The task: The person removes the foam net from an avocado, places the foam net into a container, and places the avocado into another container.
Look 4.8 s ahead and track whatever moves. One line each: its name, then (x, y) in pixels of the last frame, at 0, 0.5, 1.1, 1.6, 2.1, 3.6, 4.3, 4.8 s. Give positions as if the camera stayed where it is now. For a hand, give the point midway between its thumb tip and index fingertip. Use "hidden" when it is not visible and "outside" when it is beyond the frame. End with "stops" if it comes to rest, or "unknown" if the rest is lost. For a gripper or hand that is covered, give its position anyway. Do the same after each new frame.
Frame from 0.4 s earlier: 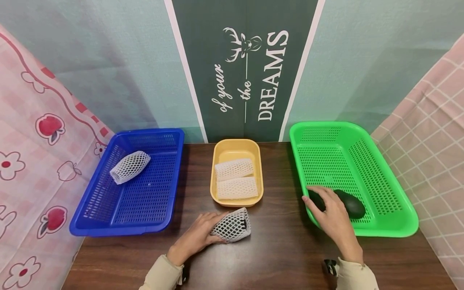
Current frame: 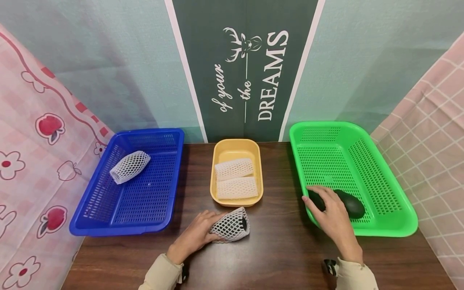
dark green avocado: (233, 226) (233, 226) (235, 225) (237, 226) (240, 226) (247, 226) (258, 221) (266, 217)
white foam net sleeve: (231, 226) (230, 226) (230, 226) (231, 226) (231, 227) (231, 226) (228, 220) (225, 210)
left hand: (229, 230) (229, 230) (230, 230) (230, 231) (230, 231) (228, 227) (223, 221) (219, 211)
right hand: (311, 196) (312, 196) (306, 198) (273, 214) (254, 225) (250, 229) (259, 221) (268, 218)

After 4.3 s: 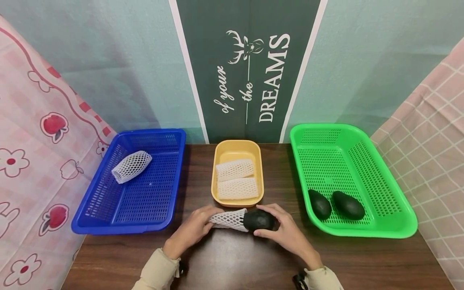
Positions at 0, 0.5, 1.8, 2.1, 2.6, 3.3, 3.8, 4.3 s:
dark green avocado: (259, 221) (266, 217) (342, 195) (362, 197) (379, 198) (374, 200) (368, 203) (366, 204)
white foam net sleeve: (228, 220) (226, 210) (233, 168) (234, 166) (233, 158) (234, 148) (238, 156) (241, 158)
left hand: (224, 221) (220, 211) (227, 171) (229, 166) (229, 158) (228, 151) (232, 154) (242, 159)
right hand: (260, 222) (269, 218) (350, 195) (370, 195) (391, 200) (386, 200) (380, 204) (377, 206)

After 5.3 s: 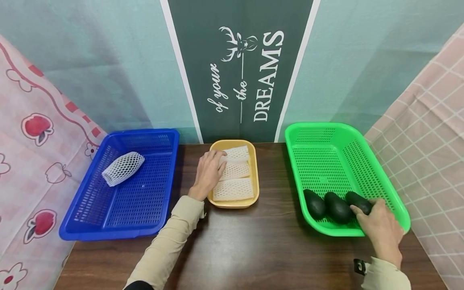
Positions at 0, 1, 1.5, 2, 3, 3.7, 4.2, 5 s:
left hand: (230, 158) (226, 161) (225, 161) (222, 158) (190, 147) (171, 141) (154, 130) (134, 137)
right hand: (371, 204) (372, 197) (341, 188) (308, 190) (303, 192) stops

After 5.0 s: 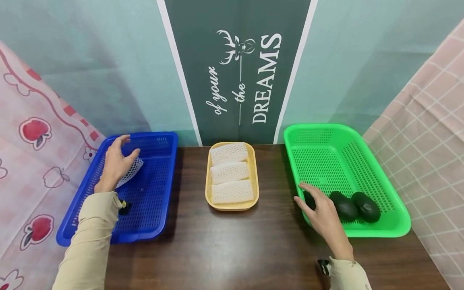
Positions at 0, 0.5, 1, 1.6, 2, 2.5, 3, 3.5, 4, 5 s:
dark green avocado: (128, 170) (125, 168) (128, 168) (130, 168) (131, 166) (135, 157) (154, 161) (181, 181) (215, 210) (235, 236)
white foam net sleeve: (128, 171) (128, 166) (130, 166) (132, 167) (133, 164) (136, 156) (155, 160) (183, 181) (216, 210) (237, 235)
left hand: (133, 141) (127, 160) (128, 170) (130, 171) (131, 167) (138, 157) (157, 161) (185, 182) (218, 212) (244, 240)

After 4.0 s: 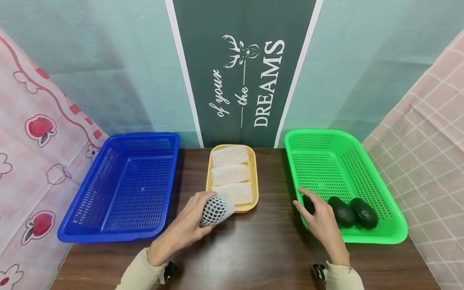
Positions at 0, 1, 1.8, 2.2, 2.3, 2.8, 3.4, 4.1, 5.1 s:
dark green avocado: (215, 210) (234, 237) (232, 235) (232, 234) (233, 234) (235, 234) (235, 234) (240, 235) (279, 210)
white foam net sleeve: (217, 209) (237, 236) (233, 235) (232, 234) (232, 234) (231, 234) (230, 234) (226, 235) (224, 212)
left hand: (218, 213) (243, 241) (235, 237) (233, 237) (233, 237) (233, 235) (231, 234) (229, 234) (221, 209)

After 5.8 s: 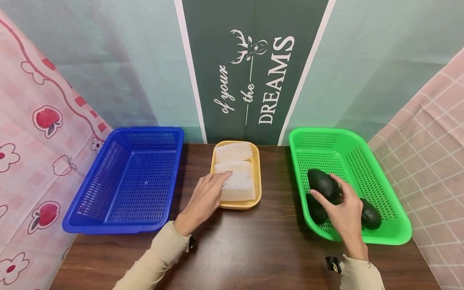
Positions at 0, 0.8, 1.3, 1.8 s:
left hand: (229, 181) (243, 188) (242, 189) unknown

